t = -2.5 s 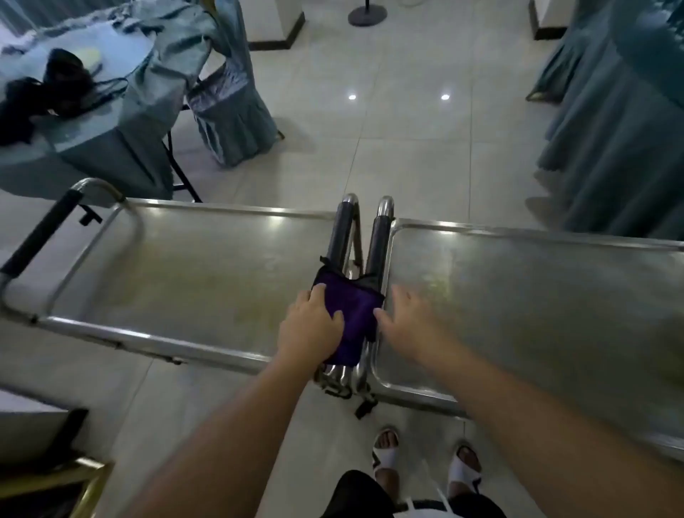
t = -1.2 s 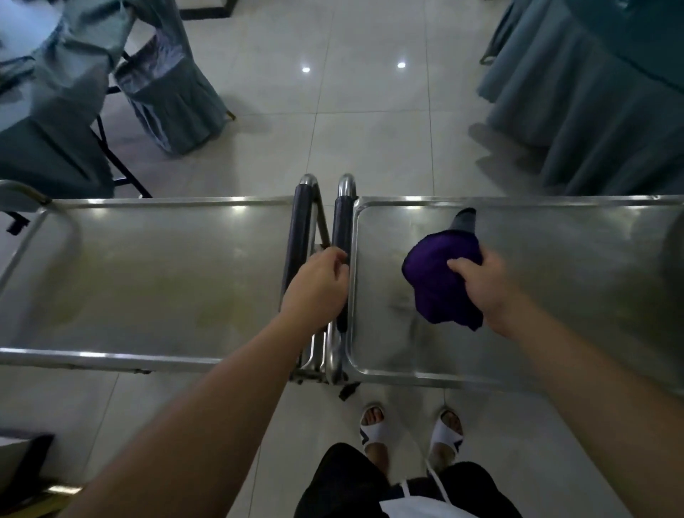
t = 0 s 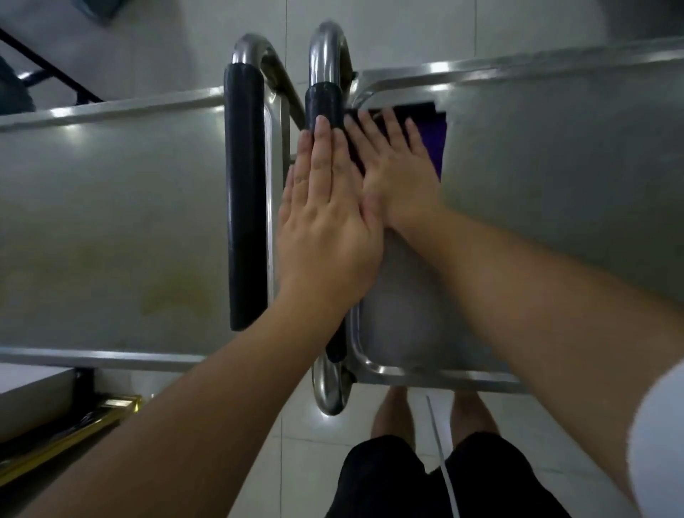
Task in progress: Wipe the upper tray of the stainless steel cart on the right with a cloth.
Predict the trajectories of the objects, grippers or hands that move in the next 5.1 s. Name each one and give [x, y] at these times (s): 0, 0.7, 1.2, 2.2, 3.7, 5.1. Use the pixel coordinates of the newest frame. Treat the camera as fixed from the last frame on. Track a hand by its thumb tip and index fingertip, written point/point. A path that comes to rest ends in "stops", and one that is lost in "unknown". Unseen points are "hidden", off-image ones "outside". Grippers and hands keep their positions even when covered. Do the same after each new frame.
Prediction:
purple and grey cloth: [400, 144] [446, 328] [477, 180] [565, 314] [676, 148] [405, 339]
left hand: [364, 185]/[326, 129] [378, 193]/[329, 125] [385, 181]/[342, 122] [379, 186]/[347, 131] [380, 185]/[343, 133] [384, 178]/[349, 128]
right hand: [351, 160]/[356, 115] [420, 337]/[427, 288] [446, 195]/[452, 147] [540, 325]/[535, 277] [640, 163]/[639, 111] [383, 353]/[388, 305]

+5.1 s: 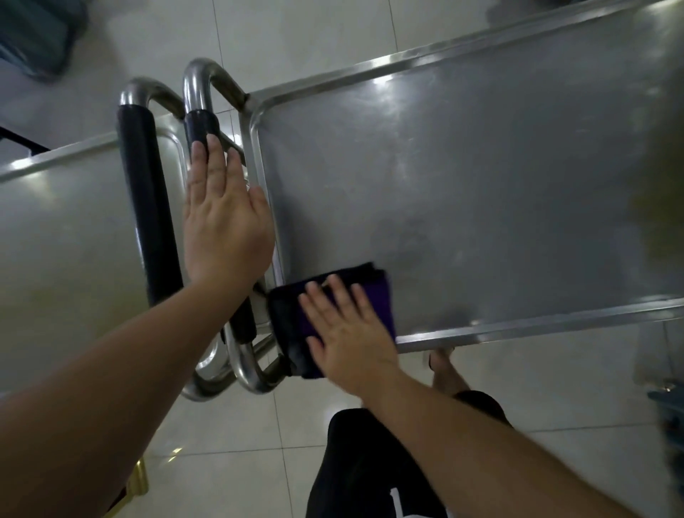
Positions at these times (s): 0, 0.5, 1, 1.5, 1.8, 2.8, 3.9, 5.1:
purple and grey cloth: [331, 319] [504, 240] [422, 233] [335, 268] [559, 147] [457, 115] [486, 49] [349, 266]
right hand: [313, 335]/[310, 291] [483, 248]/[485, 207] [395, 238]/[422, 203] [315, 284]/[304, 246] [532, 150]/[562, 118] [432, 129]/[447, 85] [463, 41]/[486, 10] [328, 290]/[328, 245]

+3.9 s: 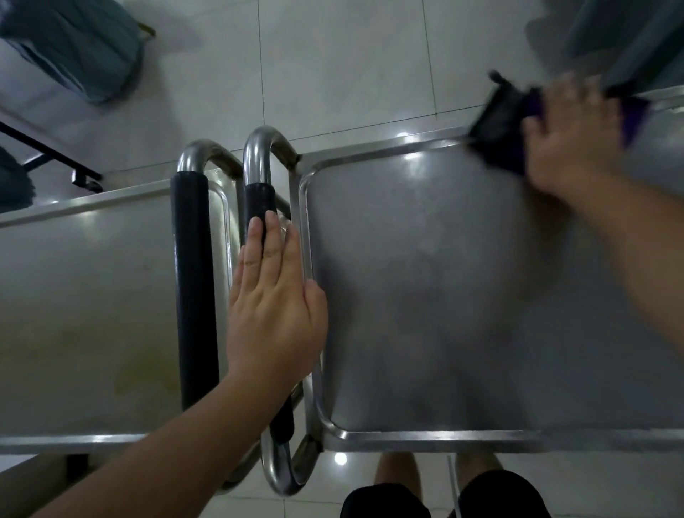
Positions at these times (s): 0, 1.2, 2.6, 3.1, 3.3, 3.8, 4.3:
purple and grey cloth: [556, 128] [393, 343] outside outside outside outside [665, 294]
left hand: [306, 275]/[281, 220] [312, 275]/[292, 220] [611, 329]/[569, 285] [523, 287]/[490, 249] [520, 288]/[489, 250] [515, 288]/[486, 248] [513, 291]/[484, 250]
right hand: [532, 121]/[556, 90] [369, 368]/[371, 317] outside outside outside outside [625, 313]/[664, 269]

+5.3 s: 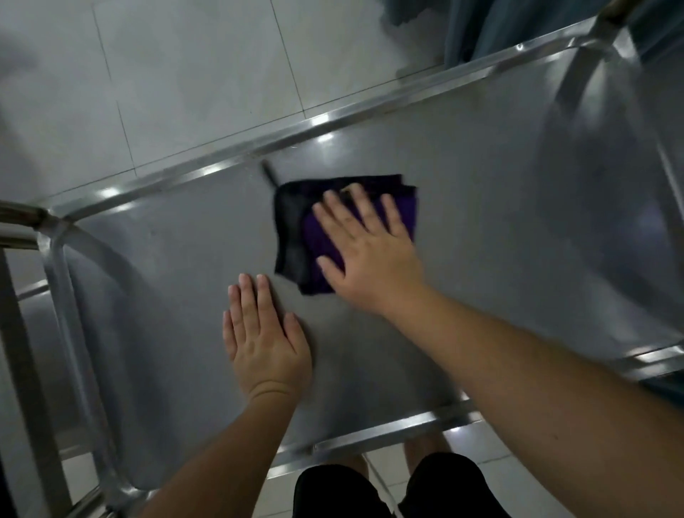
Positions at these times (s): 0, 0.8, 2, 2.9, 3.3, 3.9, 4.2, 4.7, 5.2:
purple and grey cloth: [344, 232] [435, 134] [615, 246] [517, 79] [507, 223] [429, 216] [388, 128] [398, 379] [350, 261]
left hand: [283, 315]/[252, 279] [286, 316]/[253, 281] [286, 314]/[254, 277] [286, 316]/[253, 278] [289, 318]/[257, 278] [288, 315]/[255, 278] [284, 312]/[251, 276] [287, 316]/[257, 276] [269, 325]/[251, 285]
right hand: [325, 256]/[326, 203] [402, 155]/[435, 112] [584, 266]/[601, 208] [474, 90]/[496, 35] [479, 248]/[481, 198] [399, 240]/[400, 191] [355, 141]/[363, 86] [382, 408]/[374, 355] [329, 289]/[324, 239]

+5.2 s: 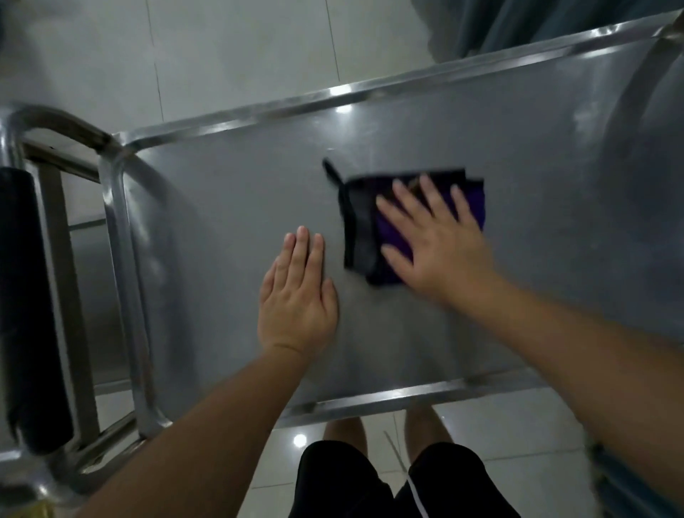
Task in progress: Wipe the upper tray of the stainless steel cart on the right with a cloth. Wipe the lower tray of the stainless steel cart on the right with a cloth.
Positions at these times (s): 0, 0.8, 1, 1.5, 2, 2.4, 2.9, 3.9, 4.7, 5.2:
purple and grey cloth: [411, 224] [531, 110] [563, 120] outside [620, 352] [529, 411] outside [308, 489] [268, 346] [266, 342]
left hand: [321, 278]/[308, 236] [326, 284]/[313, 240] [346, 274]/[319, 240] [479, 310]/[448, 263] [467, 359]/[444, 311] [426, 456]/[408, 401] outside outside/[213, 496] [222, 377]/[227, 380] [218, 379]/[225, 372]
right hand: [387, 248]/[386, 200] [494, 123]/[519, 75] [525, 136]/[549, 90] [652, 235]/outside [611, 404]/[608, 346] [573, 440]/[539, 389] outside/[368, 501] [317, 498]/[311, 463] [264, 347]/[265, 330] [242, 358]/[235, 338]

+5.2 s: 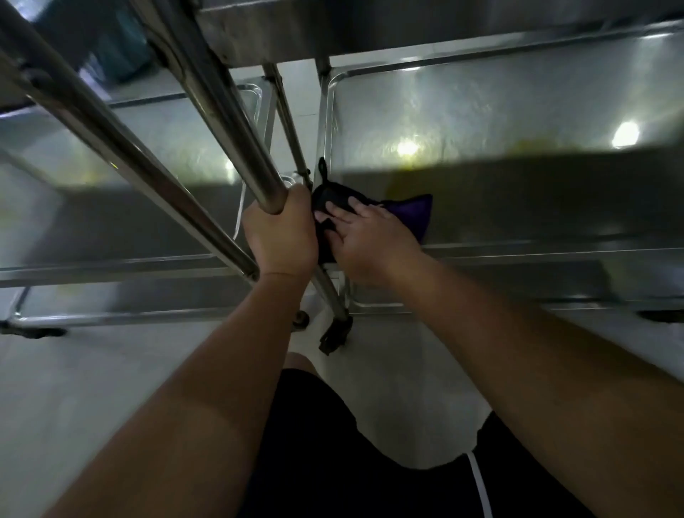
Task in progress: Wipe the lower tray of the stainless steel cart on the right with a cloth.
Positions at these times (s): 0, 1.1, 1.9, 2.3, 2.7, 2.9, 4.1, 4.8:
purple and grey cloth: [368, 219] [349, 176] [374, 156] [356, 203] [382, 224] [428, 224] outside outside
left hand: [302, 193]/[303, 221] [302, 192]/[303, 220] [305, 194]/[303, 224] [305, 195]/[306, 218] [301, 198]/[308, 222] [299, 194]/[302, 217] [558, 204]/[538, 203] [589, 205]/[557, 177]
right hand: [328, 230]/[318, 213] [316, 184]/[315, 160] [339, 156]/[345, 136] [308, 232]/[296, 202] [347, 248]/[337, 217] [393, 249]/[387, 214] [652, 210]/[647, 176] outside

